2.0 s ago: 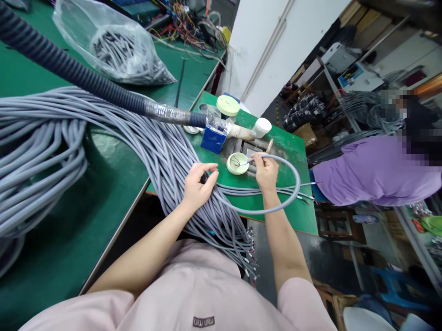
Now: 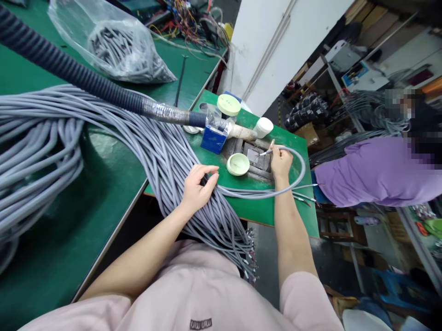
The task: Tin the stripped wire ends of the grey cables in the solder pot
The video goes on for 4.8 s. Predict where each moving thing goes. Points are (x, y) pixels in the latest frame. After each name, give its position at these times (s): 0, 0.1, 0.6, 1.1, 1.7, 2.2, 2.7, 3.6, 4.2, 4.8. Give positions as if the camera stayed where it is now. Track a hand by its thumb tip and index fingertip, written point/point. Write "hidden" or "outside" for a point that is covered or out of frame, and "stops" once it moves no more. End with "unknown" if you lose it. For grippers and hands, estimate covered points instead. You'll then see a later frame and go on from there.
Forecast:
grey cable with stripped wire ends: (301, 160) (307, 164) (278, 246) (272, 264) (266, 260) (264, 241) (258, 238) stops
left hand: (217, 174)/(219, 170) (217, 174)/(218, 170) (253, 214)/(255, 207) (258, 221)/(258, 217) (259, 223)/(257, 222) (257, 228)/(257, 223) (254, 213)/(248, 220) (255, 213)/(250, 216) (255, 215)/(251, 216) (251, 215)/(254, 207)
right hand: (276, 145)/(269, 150) (282, 148)/(274, 151) (264, 232)/(264, 222) (259, 246)/(261, 240) (264, 244)/(261, 234) (256, 236)/(252, 235) (252, 236)/(248, 236) (252, 235)/(248, 235) (253, 231)/(249, 234) (250, 234)/(247, 235)

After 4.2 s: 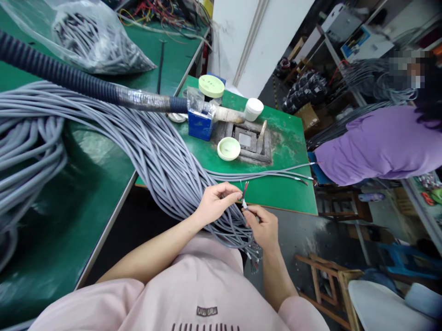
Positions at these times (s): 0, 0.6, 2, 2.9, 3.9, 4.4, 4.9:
grey cable with stripped wire ends: (250, 214) (248, 215) (248, 216) (250, 212) (267, 204) (283, 171) (281, 156)
left hand: (243, 194)/(241, 196) (240, 194)/(244, 187) (243, 201)/(244, 198) (243, 203)/(247, 200) (219, 174)/(224, 172) (216, 172)/(221, 172) (215, 172)/(220, 172)
right hand: (245, 211)/(242, 214) (242, 213)/(240, 215) (246, 207)/(240, 202) (245, 206)/(240, 193) (246, 170)/(242, 164) (241, 152)/(234, 154) (233, 150)/(231, 153)

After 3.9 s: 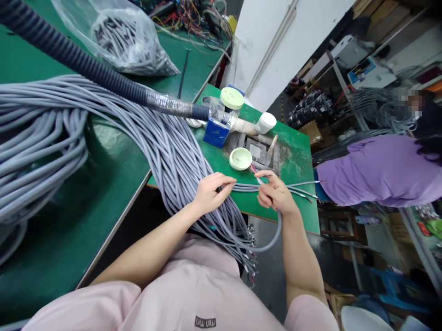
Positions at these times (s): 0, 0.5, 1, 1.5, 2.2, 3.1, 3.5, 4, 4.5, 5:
grey cable with stripped wire ends: (279, 221) (298, 189) (297, 174) (295, 173) (309, 160) (298, 161) (293, 221) (261, 233) (265, 237) (265, 236)
left hand: (233, 184)/(238, 183) (231, 182)/(236, 182) (230, 182)/(235, 183) (230, 182)/(235, 182) (231, 182)/(234, 181) (231, 182)/(235, 182) (232, 184)/(236, 183) (258, 208)/(254, 209) (262, 215)/(253, 212) (265, 218)/(255, 216)
right hand: (261, 184)/(256, 177) (256, 165)/(248, 165) (247, 162)/(245, 164) (245, 162)/(242, 165) (269, 146)/(262, 148) (261, 148)/(257, 150) (266, 185)/(258, 167) (253, 230)/(258, 199) (254, 233)/(259, 205) (263, 223)/(261, 212)

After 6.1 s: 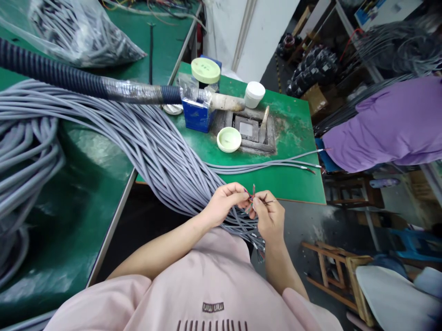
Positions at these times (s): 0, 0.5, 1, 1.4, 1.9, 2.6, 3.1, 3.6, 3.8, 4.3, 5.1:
grey cable with stripped wire ends: (254, 217) (254, 217) (254, 217) (254, 216) (275, 192) (273, 161) (271, 160) (270, 190) (271, 203) (276, 213) (260, 219)
left hand: (250, 195)/(246, 197) (250, 195)/(246, 198) (250, 193)/(247, 194) (250, 190)/(246, 192) (239, 184)/(241, 182) (234, 183)/(236, 181) (233, 183)/(235, 182) (234, 183)/(236, 182) (235, 183)/(236, 182) (236, 183)/(237, 182) (252, 197)/(250, 195)
right hand: (254, 197)/(251, 204) (254, 197)/(252, 202) (251, 194)/(251, 197) (252, 189)/(252, 192) (261, 157)/(263, 160) (257, 129)/(254, 131) (253, 129)/(250, 129) (254, 160)/(252, 146) (260, 179)/(261, 158) (269, 183)/(267, 158) (252, 201)/(247, 169)

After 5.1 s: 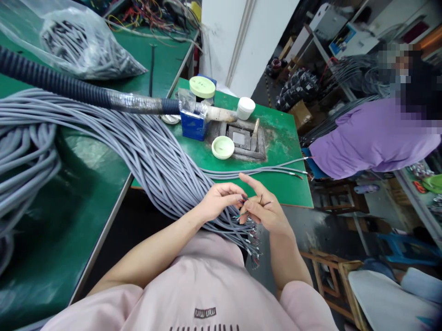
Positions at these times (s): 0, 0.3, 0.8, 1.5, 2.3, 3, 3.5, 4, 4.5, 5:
grey cable with stripped wire ends: (251, 219) (250, 219) (249, 221) (246, 217) (246, 213) (262, 172) (259, 168) (258, 169) (255, 191) (249, 218)
left hand: (244, 198)/(242, 198) (242, 196)/(239, 199) (243, 197)/(241, 199) (240, 192)/(236, 194) (241, 191)/(238, 193) (226, 183)/(230, 183) (226, 184)/(230, 184) (225, 183)/(229, 184) (226, 180)/(229, 181) (254, 212)/(251, 214)
right hand: (244, 202)/(240, 174) (239, 203)/(235, 176) (236, 207)/(231, 178) (233, 212)/(234, 176) (244, 191)/(242, 187) (249, 137)/(251, 143) (243, 138)/(246, 140) (242, 138)/(245, 140) (244, 156)/(242, 164) (241, 190)/(233, 193)

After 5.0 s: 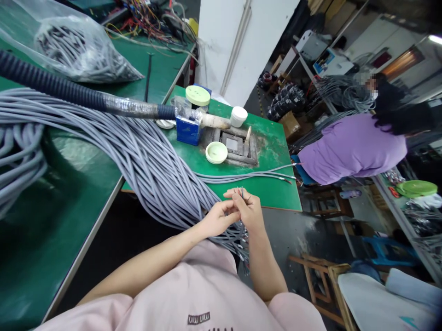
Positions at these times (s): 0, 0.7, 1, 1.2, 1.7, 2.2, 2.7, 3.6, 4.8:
grey cable with stripped wire ends: (242, 221) (238, 212) (232, 213) (233, 215) (234, 218) (235, 219) (236, 222) hidden hidden
grey cable with stripped wire ends: (261, 176) (261, 176) (261, 176) (261, 176) (261, 176) (261, 176) (261, 176) (271, 182) (236, 209)
left hand: (246, 214)/(244, 217) (240, 199)/(234, 206) (237, 196)/(233, 208) (238, 199)/(236, 212) (238, 200)/(234, 218) (236, 199)/(237, 216) (238, 202)/(240, 217) (237, 181)/(236, 179) (237, 204)/(237, 209)
right hand: (233, 193)/(226, 196) (234, 214)/(231, 221) (232, 217)/(227, 224) (232, 220)/(226, 226) (231, 223)/(226, 227) (232, 224)/(226, 225) (232, 225)/(226, 228) (231, 218)/(224, 210) (233, 215)/(232, 230)

